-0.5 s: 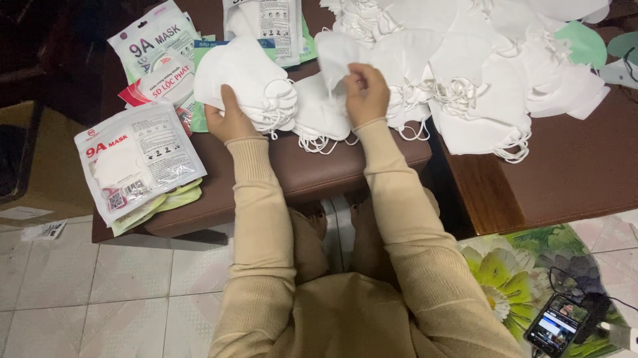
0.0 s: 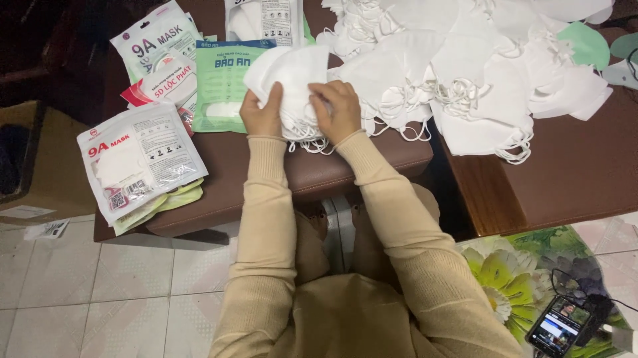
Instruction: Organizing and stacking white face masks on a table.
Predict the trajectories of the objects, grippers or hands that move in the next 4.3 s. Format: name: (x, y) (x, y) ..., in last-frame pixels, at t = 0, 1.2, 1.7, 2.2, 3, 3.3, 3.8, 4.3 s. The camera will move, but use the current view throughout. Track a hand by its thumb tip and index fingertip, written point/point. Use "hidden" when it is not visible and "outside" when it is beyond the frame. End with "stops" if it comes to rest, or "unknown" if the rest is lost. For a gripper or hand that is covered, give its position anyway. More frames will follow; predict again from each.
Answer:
stack of white face masks: (287, 94) (294, 95) (297, 99) (253, 88) (283, 96) (282, 94) (257, 87) (276, 94)
white face mask: (299, 78) (302, 80) (297, 84) (251, 77) hidden hidden hidden hidden
white face mask: hidden hidden hidden (319, 100) (300, 80) (279, 83) (253, 76) hidden
white face mask: hidden hidden hidden hidden hidden hidden (321, 106) (301, 66)
left hand: (278, 83)/(263, 79) (277, 88)/(237, 71) (263, 83)/(270, 82) (224, 84)/(228, 85) (253, 84)/(259, 86) (266, 86)/(260, 88) (234, 84)/(232, 89) (254, 80)/(252, 84)
right hand: (313, 95)/(310, 85) (328, 80)/(335, 69) (322, 85)/(328, 74) (309, 118)/(317, 90) (331, 93)/(331, 69) (309, 110)/(315, 84) (336, 119)/(329, 106) (329, 89)/(327, 74)

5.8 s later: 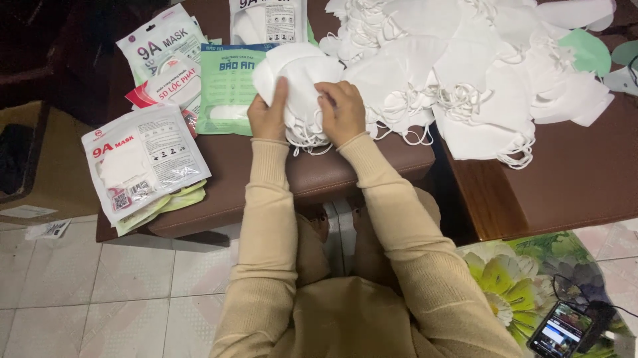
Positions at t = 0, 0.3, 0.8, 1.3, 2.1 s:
stack of white face masks: (298, 94) (267, 86) (256, 84) (290, 93) (304, 95)
white face mask: (302, 82) (266, 76) hidden hidden hidden
white face mask: hidden (322, 110) (325, 101) (312, 82) (306, 83)
left hand: (282, 81)/(277, 84) (255, 83)/(242, 84) (241, 84)/(228, 85) (274, 85)/(264, 84) (284, 85)/(283, 88)
right hand: (320, 98)/(316, 87) (329, 101)/(326, 87) (333, 108)/(332, 102) (325, 93)/(327, 86) (325, 94)/(330, 88)

